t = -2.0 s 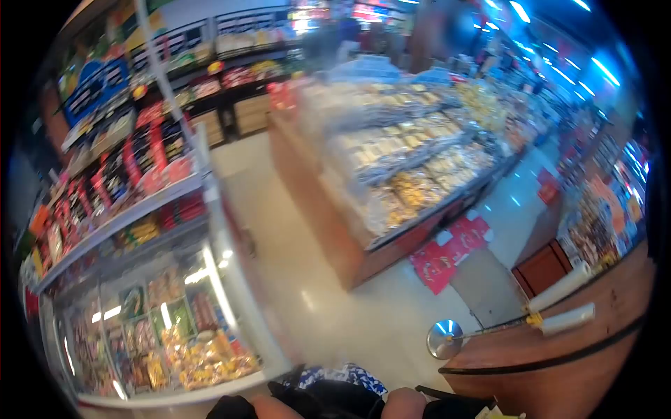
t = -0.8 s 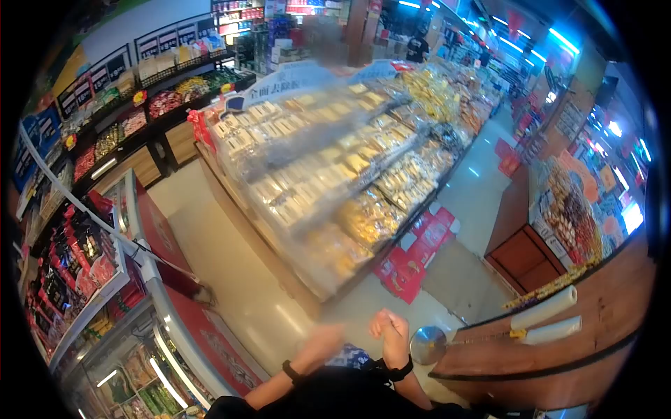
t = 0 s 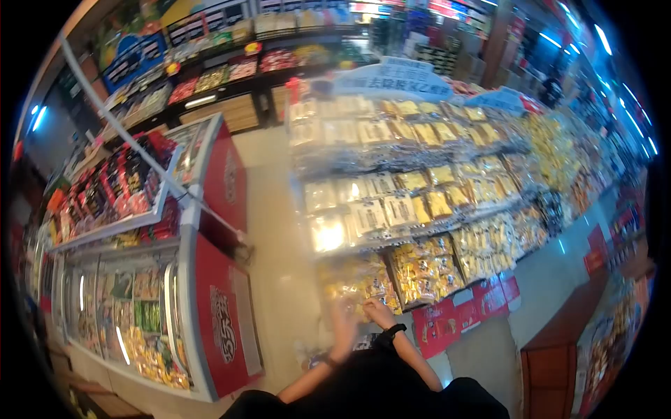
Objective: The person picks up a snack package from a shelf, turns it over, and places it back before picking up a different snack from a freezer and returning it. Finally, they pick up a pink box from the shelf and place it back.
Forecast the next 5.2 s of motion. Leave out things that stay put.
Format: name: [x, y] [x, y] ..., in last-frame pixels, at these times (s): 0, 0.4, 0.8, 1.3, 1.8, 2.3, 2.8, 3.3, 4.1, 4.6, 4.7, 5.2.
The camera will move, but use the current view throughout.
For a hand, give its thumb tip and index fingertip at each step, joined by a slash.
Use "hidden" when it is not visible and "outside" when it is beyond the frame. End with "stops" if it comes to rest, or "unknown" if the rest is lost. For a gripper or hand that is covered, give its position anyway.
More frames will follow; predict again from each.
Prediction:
yellow snack packet: hidden [353, 298] [357, 314] [308, 378] outside [187, 407] [158, 376] [154, 372] hidden hidden hidden hidden
left hand: [357, 312]/[347, 300] [355, 298]/[340, 296] [352, 320]/[344, 315] [297, 377]/[300, 376] outside [183, 413]/[180, 409] [156, 380]/[154, 375] [157, 378]/[155, 371] [167, 391]/[163, 381] [246, 409]/[250, 402] [269, 416]/[275, 410] [331, 392]/[336, 384]
right hand: [364, 307]/[365, 305] [355, 299]/[354, 290] [363, 317]/[365, 311] [312, 374]/[313, 368] [242, 417]/[243, 413] [193, 401]/[198, 399] [167, 385]/[169, 379] [156, 385]/[158, 373] [189, 404]/[188, 396] outside/[264, 416] outside [339, 404]/[338, 399]

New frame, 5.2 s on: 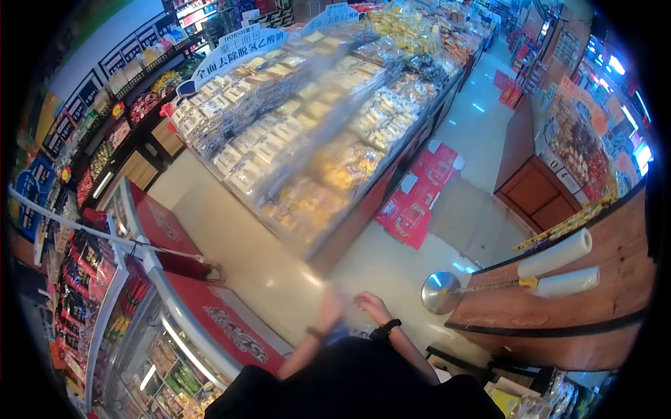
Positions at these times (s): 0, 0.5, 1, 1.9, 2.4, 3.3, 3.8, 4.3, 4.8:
yellow snack packet: hidden hidden [316, 223] [346, 278] [331, 359] [243, 417] [205, 409] [187, 405] [200, 410]
left hand: [342, 294]/[340, 285] [328, 238]/[318, 231] [322, 226]/[315, 226] [350, 286]/[352, 285] [336, 371]/[334, 366] outside [203, 415]/[201, 412] [191, 411]/[187, 407] [198, 411]/[192, 406]
right hand: [359, 302]/[355, 298] [338, 235]/[334, 229] [333, 229]/[327, 229] [343, 274]/[348, 279] [327, 355]/[334, 356] [242, 408]/[247, 409] [209, 407]/[209, 403] [193, 409]/[195, 404] [206, 411]/[204, 408]

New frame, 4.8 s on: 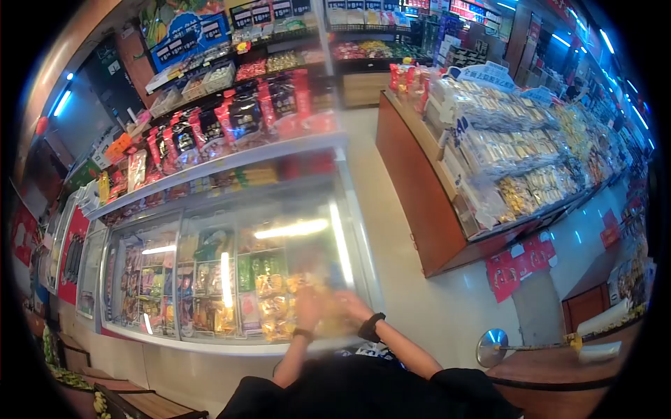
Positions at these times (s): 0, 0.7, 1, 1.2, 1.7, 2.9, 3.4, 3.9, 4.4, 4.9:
yellow snack packet: hidden hidden hidden hidden hidden [511, 216] [515, 217] [495, 252] [471, 300] [423, 307]
left hand: [320, 297]/[315, 289] [450, 310]/[451, 308] [490, 299]/[490, 302] [501, 285]/[500, 287] [508, 240]/[508, 240] [510, 216]/[510, 217] [525, 220]/[523, 218] [506, 253]/[502, 253] [480, 314]/[475, 311] [427, 328]/[421, 324]
right hand: [337, 301]/[333, 297] [475, 318]/[471, 316] [491, 315]/[487, 313] [502, 301]/[498, 299] [529, 250]/[525, 250] [517, 217]/[515, 220] [515, 225]/[516, 230] [496, 254]/[493, 255] [472, 291]/[468, 291] [430, 295]/[425, 294]

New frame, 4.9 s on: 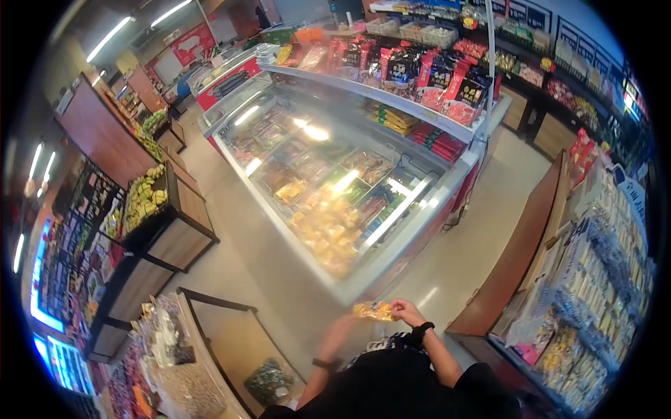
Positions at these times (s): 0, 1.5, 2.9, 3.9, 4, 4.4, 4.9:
yellow snack packet: [374, 311] [352, 229] hidden hidden hidden hidden hidden
left hand: [351, 322]/[356, 318] [345, 237]/[352, 227] [439, 389]/[440, 389] [531, 367]/[535, 359] [540, 366]/[543, 356] [552, 349]/[549, 348] [534, 353]/[533, 351]
right hand: [391, 314]/[390, 309] [357, 243]/[363, 237] [420, 407]/[422, 404] [516, 380]/[517, 375] [525, 374]/[525, 369] [545, 354]/[548, 348] [548, 356]/[547, 350]

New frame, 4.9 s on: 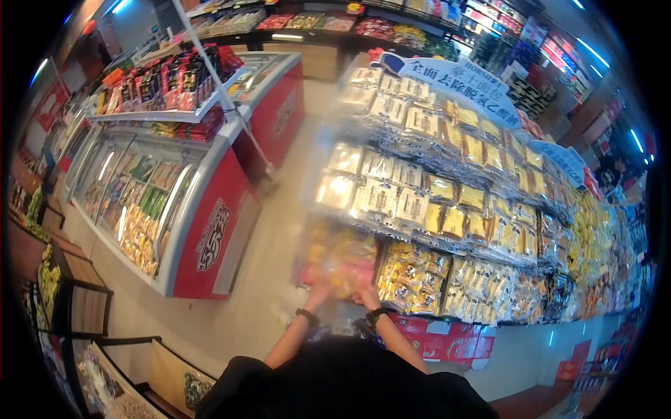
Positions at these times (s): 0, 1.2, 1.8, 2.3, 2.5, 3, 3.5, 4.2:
yellow snack packet: [342, 281] [190, 337] [144, 319] [116, 279] [114, 255] [118, 205] [127, 194] [122, 197]
left hand: [337, 286]/[336, 284] [185, 339]/[185, 339] [145, 329]/[146, 329] [114, 286]/[116, 284] [110, 261]/[113, 260] [118, 208]/[122, 206] [123, 198]/[128, 195] [125, 243]/[129, 240]
right hand: [355, 286]/[355, 278] [206, 323]/[209, 327] [155, 308]/[159, 310] [133, 277]/[135, 279] [130, 259]/[131, 259] [123, 210]/[127, 208] [131, 203]/[137, 199] [125, 254]/[127, 252]

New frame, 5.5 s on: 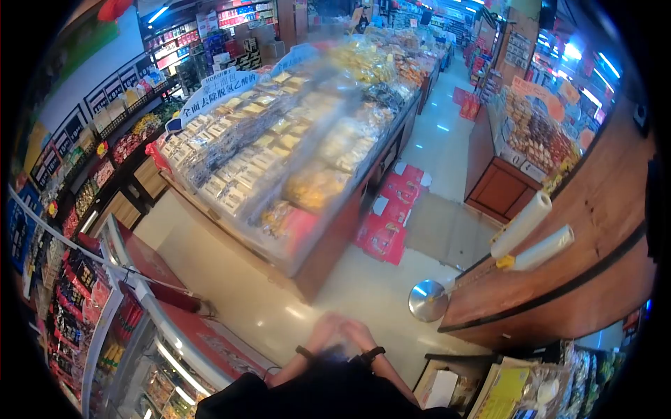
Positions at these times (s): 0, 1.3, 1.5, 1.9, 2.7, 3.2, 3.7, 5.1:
yellow snack packet: hidden [272, 219] [277, 226] [287, 225] [303, 302] [301, 386] outside [168, 412]
left hand: [337, 321]/[340, 318] [283, 219]/[281, 215] [284, 229]/[271, 235] [287, 240]/[285, 239] [297, 303]/[305, 303] [306, 395]/[303, 390] outside [174, 418]/[169, 414]
right hand: [344, 325]/[338, 325] [291, 226]/[287, 228] [290, 229]/[287, 232] [296, 221]/[294, 225] [311, 295]/[315, 297] [299, 369]/[303, 371] [274, 416]/[278, 416] [179, 412]/[177, 402]

